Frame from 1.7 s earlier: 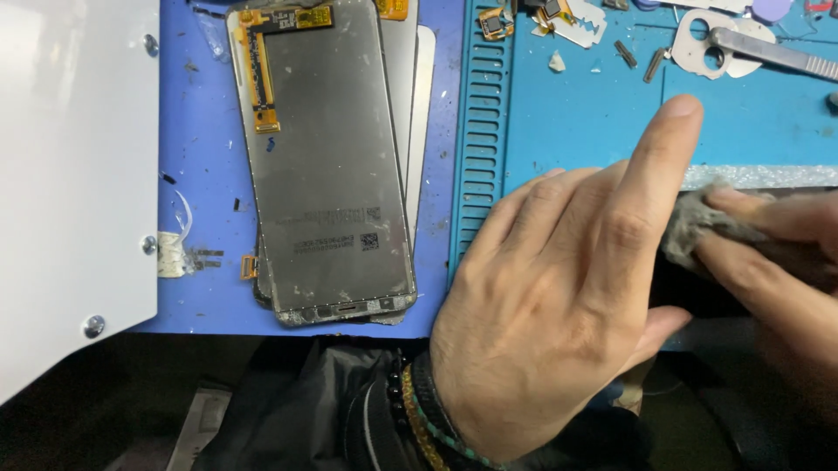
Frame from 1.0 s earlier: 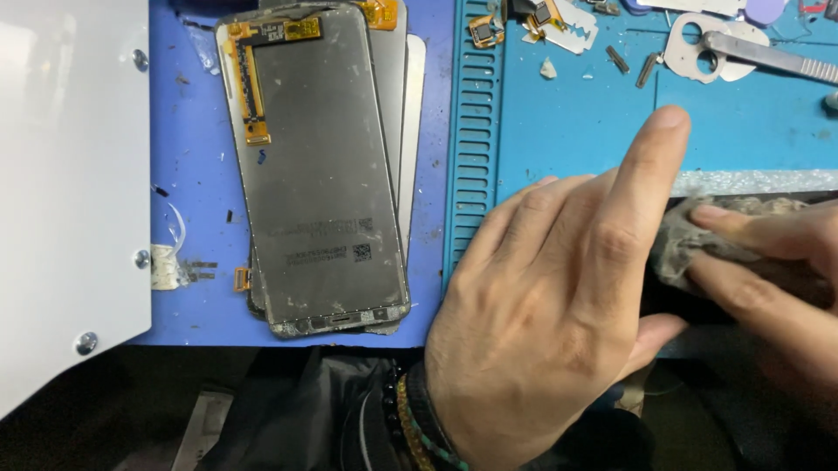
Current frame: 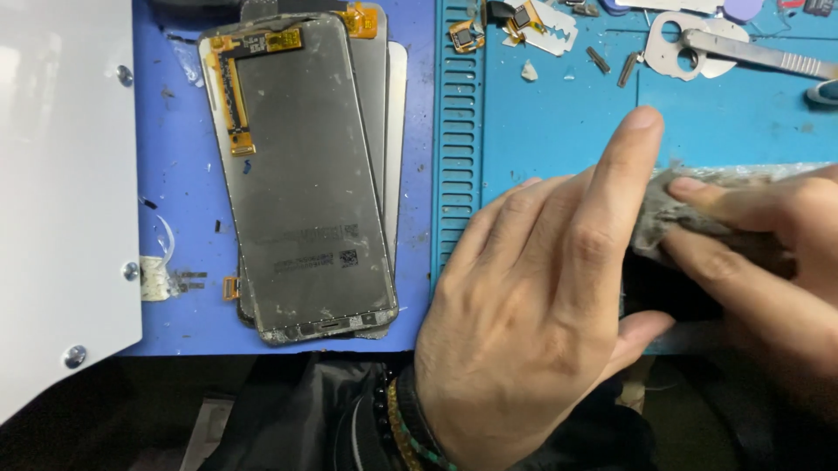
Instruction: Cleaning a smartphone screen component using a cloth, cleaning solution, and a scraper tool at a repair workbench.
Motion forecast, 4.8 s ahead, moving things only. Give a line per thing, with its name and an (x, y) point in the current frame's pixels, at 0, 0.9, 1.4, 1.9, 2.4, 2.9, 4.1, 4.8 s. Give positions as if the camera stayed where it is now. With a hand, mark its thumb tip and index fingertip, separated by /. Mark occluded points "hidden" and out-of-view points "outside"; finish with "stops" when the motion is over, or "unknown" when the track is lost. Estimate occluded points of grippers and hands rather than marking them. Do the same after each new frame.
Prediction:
crumpled grey cleaning cloth: (691, 218) (675, 229) (694, 247) (700, 258) (693, 250) (696, 265) (696, 247) (705, 282)
left hand: (676, 316)/(630, 143) (672, 326)/(650, 148) (658, 318)/(657, 163) (667, 322)/(654, 167) (657, 323)/(654, 165) (654, 322)/(660, 167) (655, 308)/(655, 166) (656, 313)/(666, 168)
right hand: (678, 267)/(690, 227) (673, 275)/(657, 244) (691, 294)/(693, 266) (685, 314)/(680, 281) (686, 303)/(676, 277) (689, 328)/(662, 284) (674, 301)/(659, 267) (679, 324)/(689, 298)

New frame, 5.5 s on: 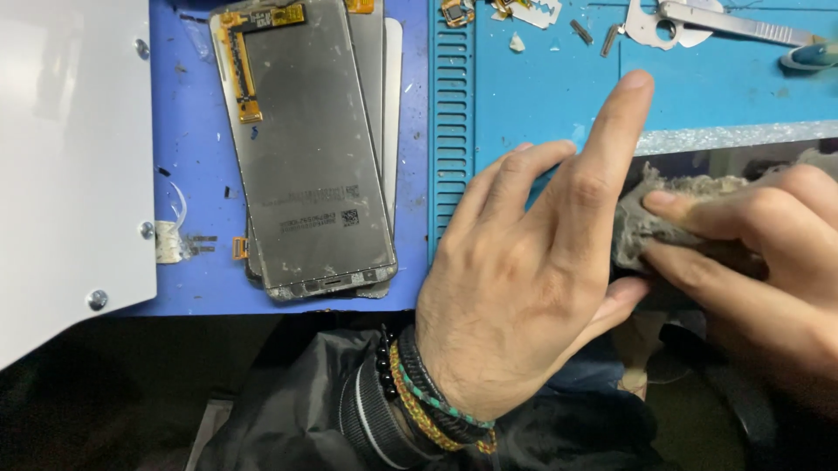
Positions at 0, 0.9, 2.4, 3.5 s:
crumpled grey cleaning cloth: (673, 224) (695, 204) (693, 198) (684, 217)
right hand: (666, 275)/(651, 246) (674, 241)/(688, 201) (678, 244)/(707, 203) (670, 246)/(668, 206)

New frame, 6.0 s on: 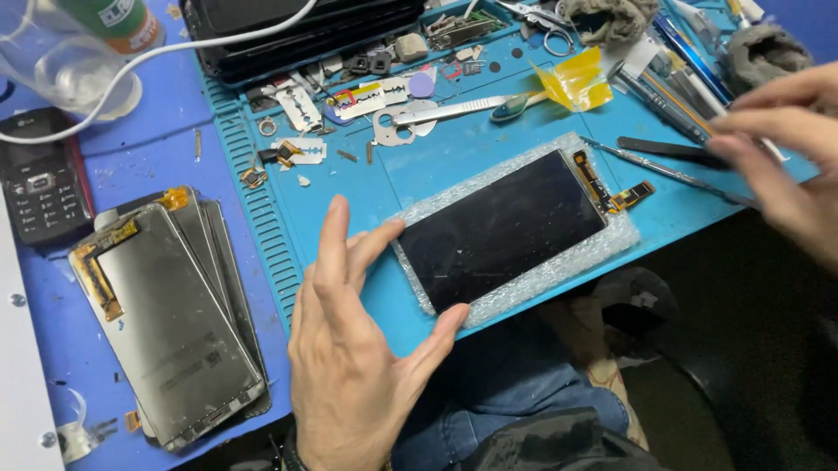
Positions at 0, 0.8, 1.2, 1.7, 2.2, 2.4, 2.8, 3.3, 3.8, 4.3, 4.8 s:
thin metal scraper tool: (670, 173) (547, 206) (525, 194) (532, 192) (538, 191) (523, 196) (495, 211) (488, 211) (485, 209) (489, 210) (514, 198)
left hand: (464, 312)/(330, 208) (450, 296)/(334, 208) (461, 281)/(349, 206) (445, 256)/(352, 203) (448, 256)/(356, 203) (446, 257)/(356, 201) (461, 275)/(354, 202) (463, 273)/(353, 205) (455, 274)/(351, 204) (460, 271)/(354, 205) (456, 270)/(356, 214)
right hand: (725, 151)/(725, 134) (563, 176)/(546, 190) (533, 167)/(522, 175) unknown

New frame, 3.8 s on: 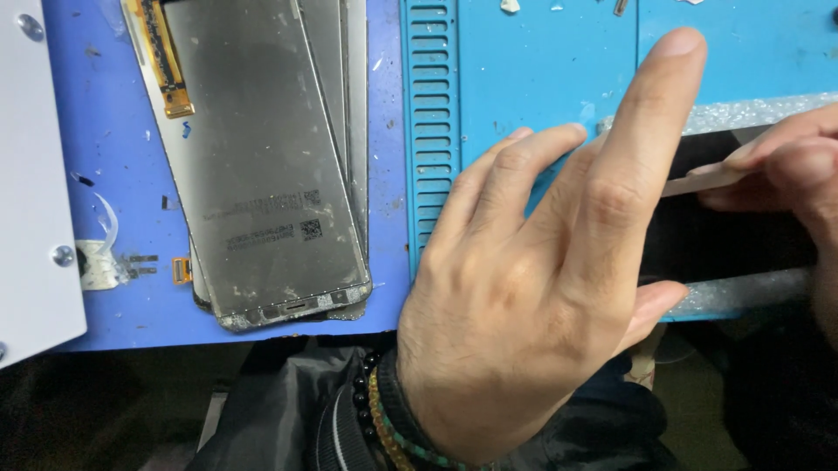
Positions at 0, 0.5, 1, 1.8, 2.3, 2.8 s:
left hand: (683, 263)/(668, 106) (686, 261)/(669, 107) (683, 256)/(653, 125) (683, 260)/(664, 113) (686, 265)/(667, 113) (684, 268)/(672, 114)
right hand: (811, 138)/(755, 162) (801, 145)/(749, 168) (803, 135)/(762, 159) (790, 150)/(743, 170) (785, 153)/(741, 160) (783, 154)/(740, 162)

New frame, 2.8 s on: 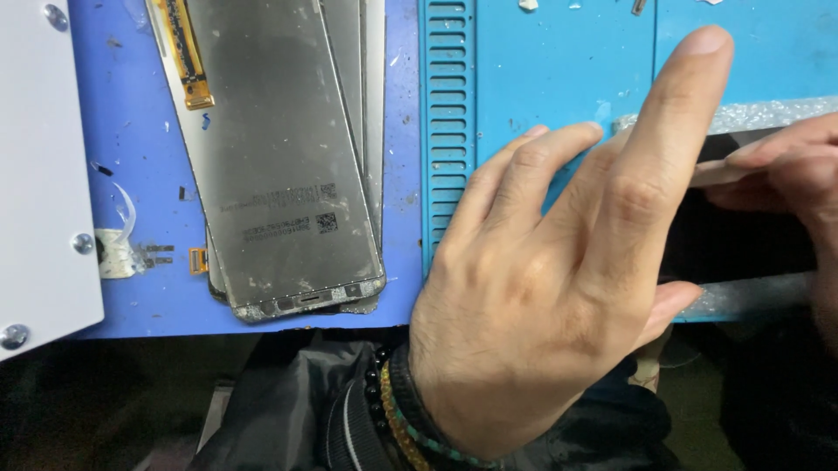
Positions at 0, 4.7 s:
left hand: (696, 264)/(691, 105) (694, 261)/(664, 124)

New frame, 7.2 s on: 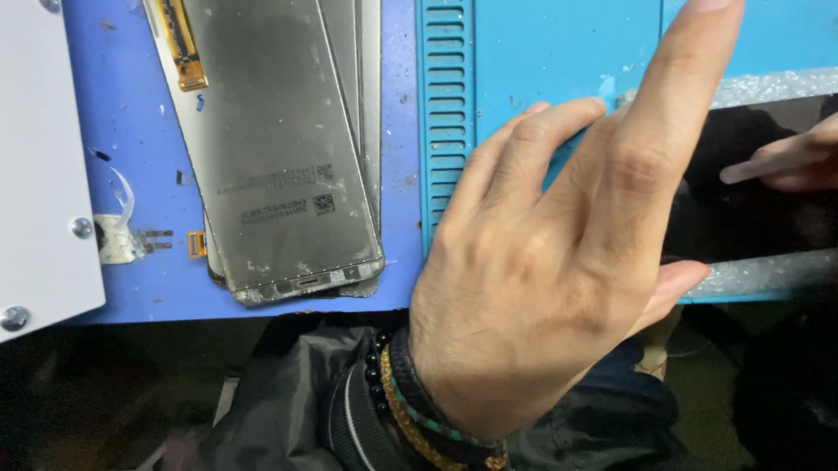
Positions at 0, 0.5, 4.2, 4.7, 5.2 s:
thin metal scraper tool: (748, 159) (749, 139) outside outside outside
left hand: (695, 255)/(677, 90) (685, 240)/(680, 66) (761, 290)/outside outside unknown

